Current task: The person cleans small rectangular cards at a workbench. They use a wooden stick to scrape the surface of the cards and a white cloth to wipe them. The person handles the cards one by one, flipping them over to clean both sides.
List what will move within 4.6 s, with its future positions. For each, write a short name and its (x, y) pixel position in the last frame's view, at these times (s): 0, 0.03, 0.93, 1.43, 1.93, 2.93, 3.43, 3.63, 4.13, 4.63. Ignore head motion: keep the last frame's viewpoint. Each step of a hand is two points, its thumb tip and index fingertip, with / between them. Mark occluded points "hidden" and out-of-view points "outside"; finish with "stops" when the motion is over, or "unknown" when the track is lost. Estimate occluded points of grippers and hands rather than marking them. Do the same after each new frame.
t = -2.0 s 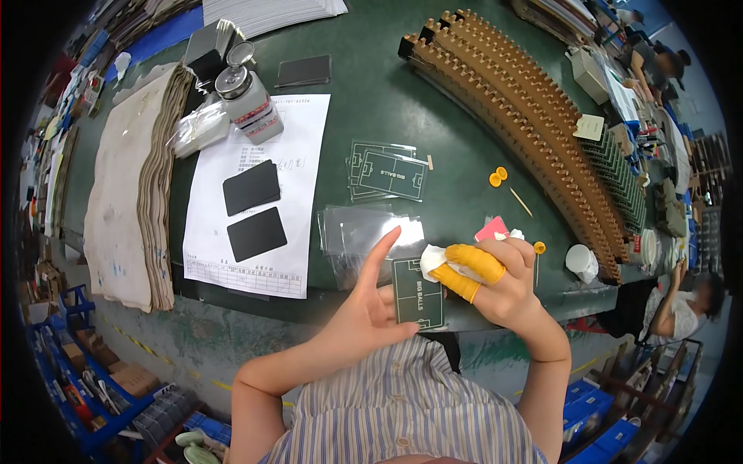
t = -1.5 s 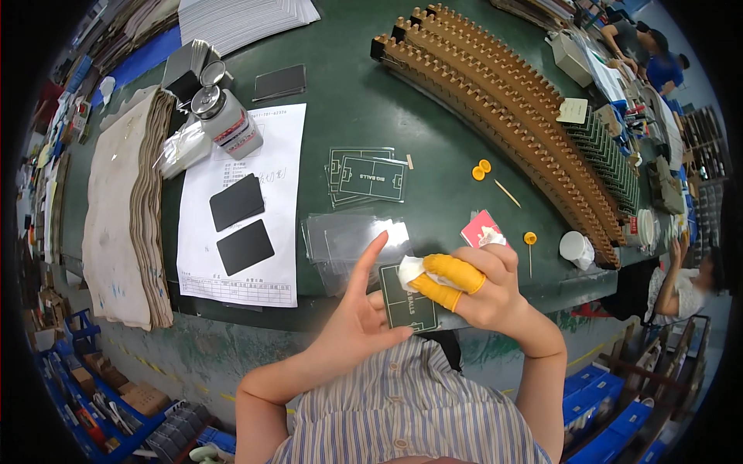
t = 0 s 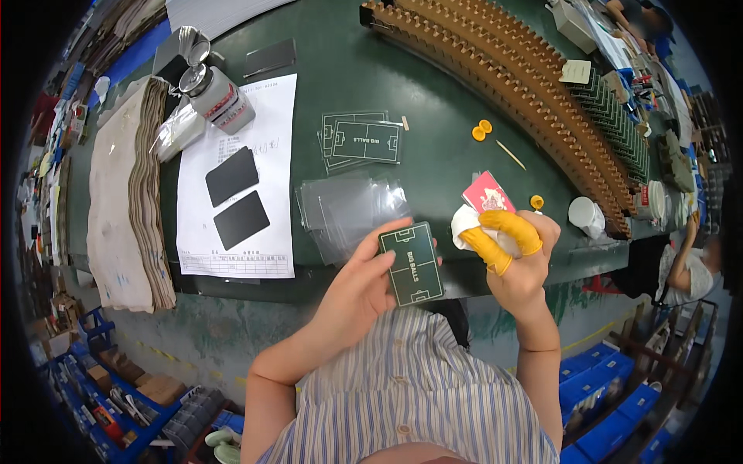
green soccer-field card with cream back: (411, 264) (411, 266) (411, 285) (418, 268) (442, 270) (438, 252) stops
white cloth: (469, 226) (469, 229) (502, 243) (525, 250) (496, 266) (505, 253) (499, 248) (495, 243) (489, 243) (497, 260)
left hand: (397, 256)/(410, 223) (395, 253)/(411, 224) (413, 285)/(416, 281) (418, 271)/(421, 267) (436, 268)/(448, 215) (431, 263)/(435, 212) (429, 263)/(435, 205) (432, 264)/(435, 203) (429, 268)/(445, 218) (413, 260)/(427, 200)
right hand: (479, 252)/(470, 233) (479, 253)/(470, 236) (506, 263)/(498, 246) (519, 259)/(523, 240) (451, 293)/(480, 245) (462, 273)/(504, 229) (460, 269)/(500, 222) (461, 265)/(498, 217) (455, 262)/(494, 218) (461, 271)/(492, 244)

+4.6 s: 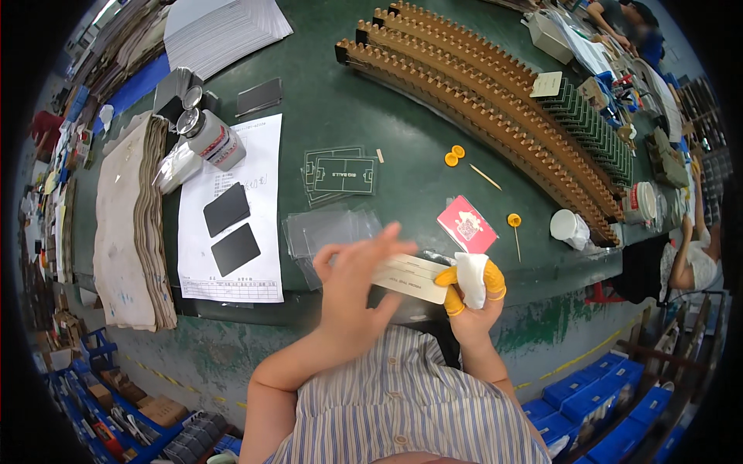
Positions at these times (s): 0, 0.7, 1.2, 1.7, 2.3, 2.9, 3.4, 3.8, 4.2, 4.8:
green soccer-field card with cream back: (412, 277) (420, 278) (421, 281) (420, 276) (411, 260) (414, 250) (421, 253) (417, 253) (418, 257) (417, 262)
white cloth: (471, 278) (504, 304) (479, 269) (457, 230) (466, 254) (477, 280) (432, 295) (452, 287) (455, 275) (531, 231)
left hand: (388, 282)/(391, 226) (400, 283)/(402, 245) (403, 291)/(402, 270) (401, 283)/(396, 277) (388, 265)/(384, 263) (406, 264)/(401, 243) (421, 274)/(416, 246) (419, 271)/(414, 242) (417, 275)/(418, 255) (414, 279)/(410, 263)
right hand: (437, 290)/(464, 263) (459, 285)/(480, 277) (464, 285)/(472, 265) (461, 259)/(448, 236) (469, 277)/(454, 261) (471, 299)/(466, 284) (436, 310)/(427, 303) (451, 304)/(442, 295) (459, 291)/(447, 279) (527, 247)/(529, 233)

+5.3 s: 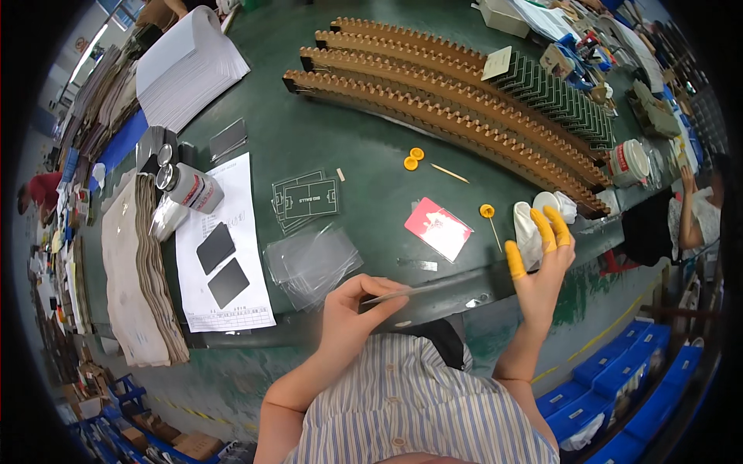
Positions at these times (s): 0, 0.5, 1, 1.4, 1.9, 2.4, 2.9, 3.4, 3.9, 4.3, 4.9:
green soccer-field card with cream back: (397, 295) (401, 303) (405, 294) (386, 286) (388, 284) (376, 283) (378, 283) (389, 285) stops
thin wooden stick: (496, 233) (496, 233) (496, 226) (514, 222) (506, 225) (450, 228) (447, 227) (415, 309) (396, 319) (392, 317) (389, 316)
small yellow cap: (486, 211) (486, 211) (486, 211) (507, 216) (492, 204) stops
left hand: (402, 303)/(388, 303) (396, 301)/(384, 301) (400, 294)/(382, 298) (395, 289)/(373, 284) (388, 287)/(374, 289) (382, 286)/(371, 289) (385, 286)/(373, 290) (395, 292)/(379, 297) stops
right hand: (509, 248)/(537, 216) (500, 245)/(517, 224) (509, 231)/(514, 226) (521, 234)/(526, 225) (514, 239)/(520, 225) (457, 234)/(461, 223) (456, 233)/(460, 221) (415, 315)/(427, 306) (400, 326)/(411, 316) (397, 325)/(407, 314) (395, 324)/(404, 313)

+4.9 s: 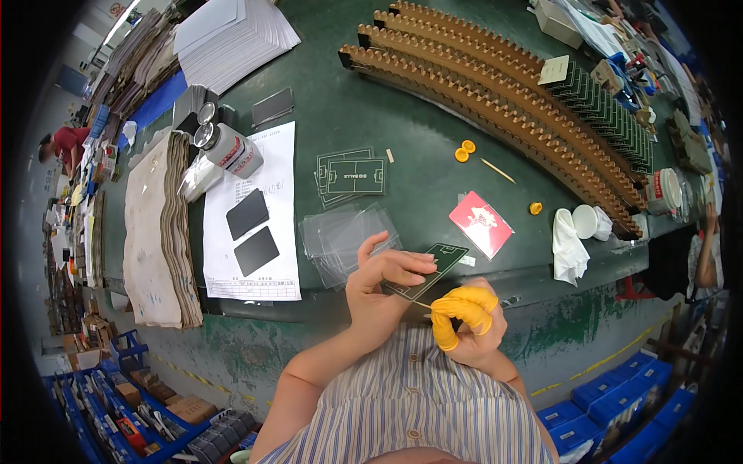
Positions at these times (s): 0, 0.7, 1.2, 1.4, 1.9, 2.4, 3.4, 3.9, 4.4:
green soccer-field card with cream back: (426, 271) (425, 272) (423, 271) (412, 269) (405, 264) (410, 263) (415, 271) stops
thin wooden stick: (425, 305) (427, 303) (438, 294) (494, 231) (486, 221) (488, 226) (449, 277) (444, 276) (443, 277)
left hand: (431, 283)/(414, 286) (428, 285)/(413, 288) (428, 282)/(409, 287) (419, 278)/(395, 286) (410, 272)/(385, 279) (416, 273)/(390, 280) (421, 281)/(393, 285) stops
right hand: (428, 314)/(441, 304) (429, 311)/(445, 302) (446, 296)/(459, 288) (497, 247)/(506, 236) (495, 233)/(502, 223) (495, 234)/(503, 226) (448, 290)/(463, 282) (443, 290)/(459, 282) (443, 291)/(457, 281)

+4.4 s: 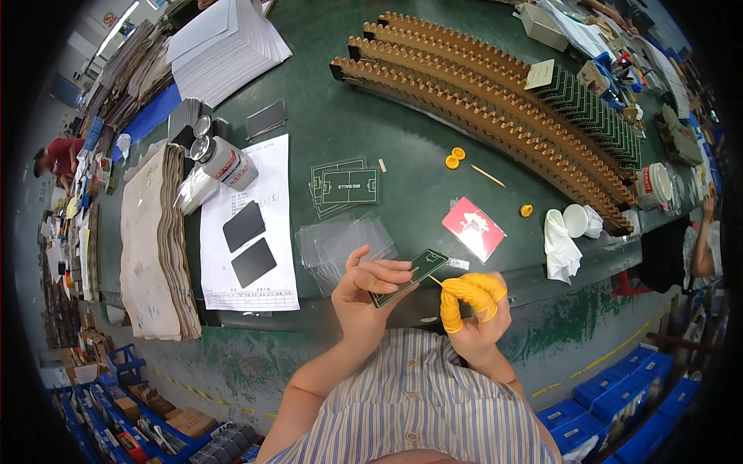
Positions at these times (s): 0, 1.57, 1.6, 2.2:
thin wooden stick: (438, 281) (441, 277) (442, 276) (479, 258)
right hand: (439, 294)/(452, 284) (442, 292)/(456, 282) (444, 290)/(458, 280) (479, 268)/(490, 258)

